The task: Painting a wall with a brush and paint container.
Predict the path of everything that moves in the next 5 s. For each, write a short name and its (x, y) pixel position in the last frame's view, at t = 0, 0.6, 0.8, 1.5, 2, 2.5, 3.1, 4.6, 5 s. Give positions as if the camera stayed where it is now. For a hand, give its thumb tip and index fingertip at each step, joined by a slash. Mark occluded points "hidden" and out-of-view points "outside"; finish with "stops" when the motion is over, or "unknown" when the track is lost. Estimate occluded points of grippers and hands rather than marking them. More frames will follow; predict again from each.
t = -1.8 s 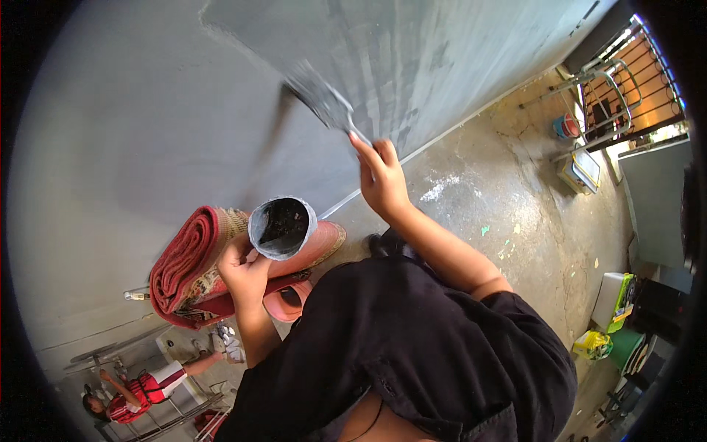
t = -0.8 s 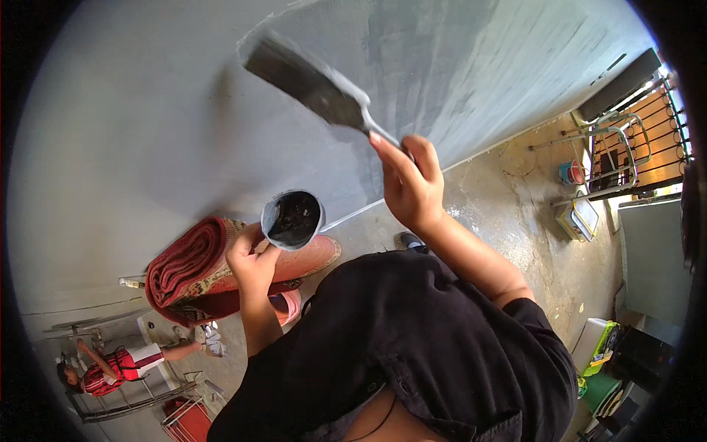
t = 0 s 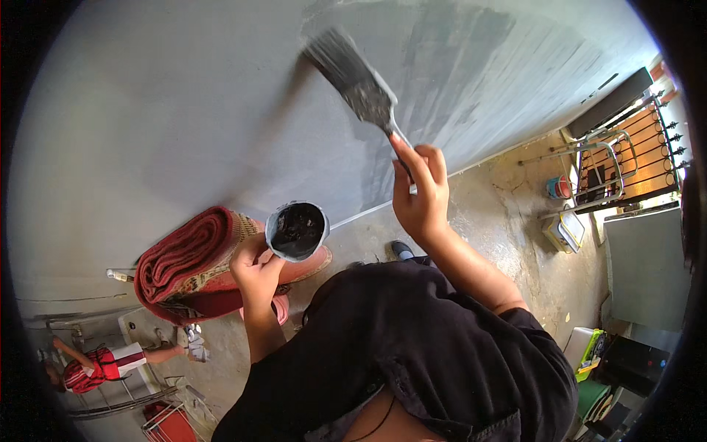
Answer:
paint-covered gray paintbrush: (368, 97) (459, 62) (444, 65) (432, 128) (394, 127) (382, 104) (375, 227) (402, 226) (399, 197)
small gray paint cup: (297, 231) (313, 227) (321, 227) (333, 224) (350, 219) (327, 232) (320, 233) (409, 241) (399, 228)
left hand: (284, 247)/(272, 237) (296, 244)/(286, 233) (304, 243)/(294, 233) (314, 239)/(306, 232) (327, 236)/(320, 225) (307, 251)/(298, 240) (305, 248)/(301, 239) (393, 249)/(391, 241) (392, 232)/(381, 236)
right hand: (399, 167)/(392, 141) (493, 134)/(488, 106) (487, 138)/(482, 112) (469, 181)/(468, 160) (447, 174)/(441, 152) (436, 163)/(424, 141) (430, 233)/(411, 222) (489, 288)/(496, 267) (476, 379)/(471, 381)

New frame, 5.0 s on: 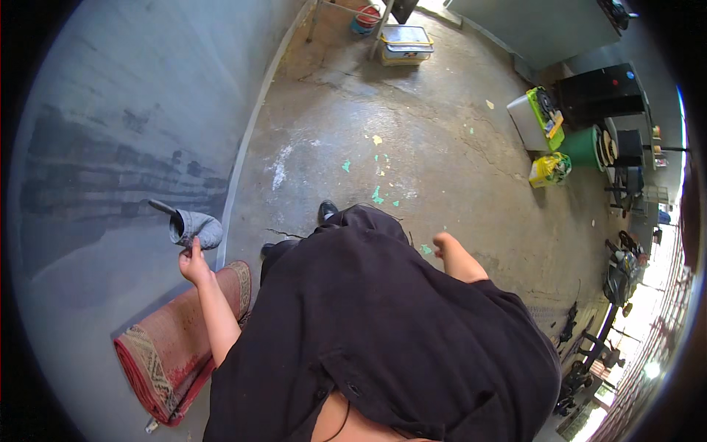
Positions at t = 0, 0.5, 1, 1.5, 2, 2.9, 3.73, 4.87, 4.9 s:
paint-covered gray paintbrush: (172, 214) (187, 266) (214, 301) (210, 298) (212, 298) (210, 298) (212, 293) (195, 242) (195, 239)
small gray paint cup: (197, 230) (213, 274) (240, 302) (238, 298) (240, 299) (238, 298) (238, 294) (218, 254) (217, 252)
left hand: (194, 238)/(192, 249) (210, 276)/(210, 286) (234, 302)/(245, 312) (235, 300)/(237, 306) (236, 301)/(239, 309) (237, 300)/(238, 309) (235, 295)/(238, 303) (216, 256)/(214, 267) (215, 253)/(213, 264)
right hand: (435, 242)/(433, 247) (403, 211)/(402, 211) (411, 216)/(410, 218) (401, 197)/(399, 197) (407, 210)/(406, 212) (405, 210)/(404, 210) (404, 209)/(403, 209) (397, 225)/(395, 226) (397, 228)/(395, 230)

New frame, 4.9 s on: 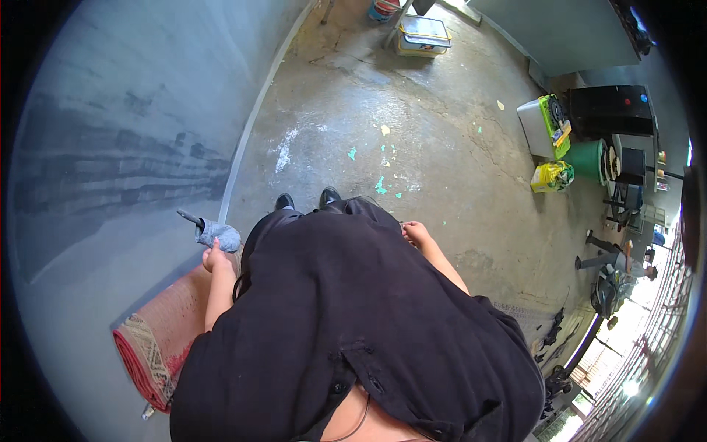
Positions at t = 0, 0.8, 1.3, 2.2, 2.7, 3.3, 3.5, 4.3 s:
paint-covered gray paintbrush: (196, 221) (192, 217) (200, 209) (209, 190) (235, 129) (258, 39) (265, 42) (254, 109)
small gray paint cup: (218, 235) (211, 234) (219, 225) (228, 211) (241, 154) (263, 59) (274, 60) (285, 121)
left hand: (215, 237)/(213, 248) (208, 236)/(204, 245) (217, 228)/(214, 238) (225, 212)/(220, 224) (239, 159)/(230, 167) (261, 63)/(252, 71) (262, 65)/(253, 73) (281, 121)/(277, 132)
right hand: (402, 224)/(399, 225) (391, 227)/(389, 226) (398, 228)/(396, 228) (413, 236)/(411, 236) (419, 207)/(417, 208) (431, 107)/(428, 109) (443, 146)/(441, 148) (433, 25)/(430, 27)

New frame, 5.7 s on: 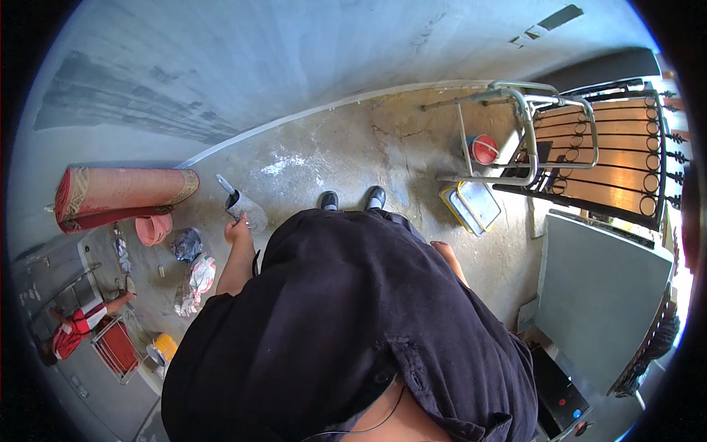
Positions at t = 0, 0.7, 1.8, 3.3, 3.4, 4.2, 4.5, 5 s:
paint-covered gray paintbrush: (230, 191) (226, 200) (219, 235) (219, 214) (217, 217) (220, 211) (219, 207) (239, 181)
small gray paint cup: (246, 210) (244, 218) (237, 249) (234, 232) (232, 234) (235, 229) (234, 226) (244, 206)
left hand: (244, 215)/(238, 222) (246, 223)/(240, 232) (240, 253)/(238, 262) (235, 235)/(231, 244) (234, 238)/(230, 247) (233, 235)/(230, 244) (234, 229)/(229, 238) (243, 208)/(234, 212)
right hand: (431, 241)/(429, 240) (432, 223)/(429, 222) (412, 211)/(411, 213) (403, 232)/(402, 228) (403, 231)/(402, 228) (405, 242)/(405, 238) (404, 244)/(401, 242) (410, 270)/(408, 266)

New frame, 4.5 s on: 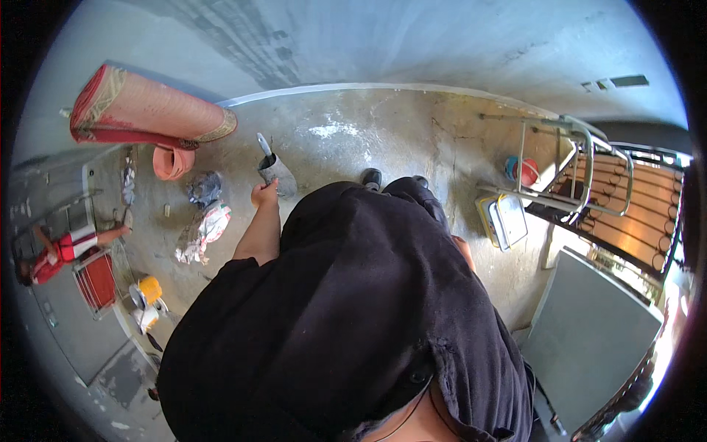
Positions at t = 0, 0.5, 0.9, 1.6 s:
paint-covered gray paintbrush: (266, 151) (298, 129) (359, 127) (483, 197)
small gray paint cup: (277, 176) (296, 157) (343, 150) (460, 205)
left hand: (276, 179)/(268, 187) (294, 159)/(284, 161) (340, 152)/(331, 149) (459, 202)/(455, 198)
right hand: (449, 237)/(446, 234) (448, 263)/(446, 260) (440, 300)/(438, 296) (399, 345)/(396, 340)

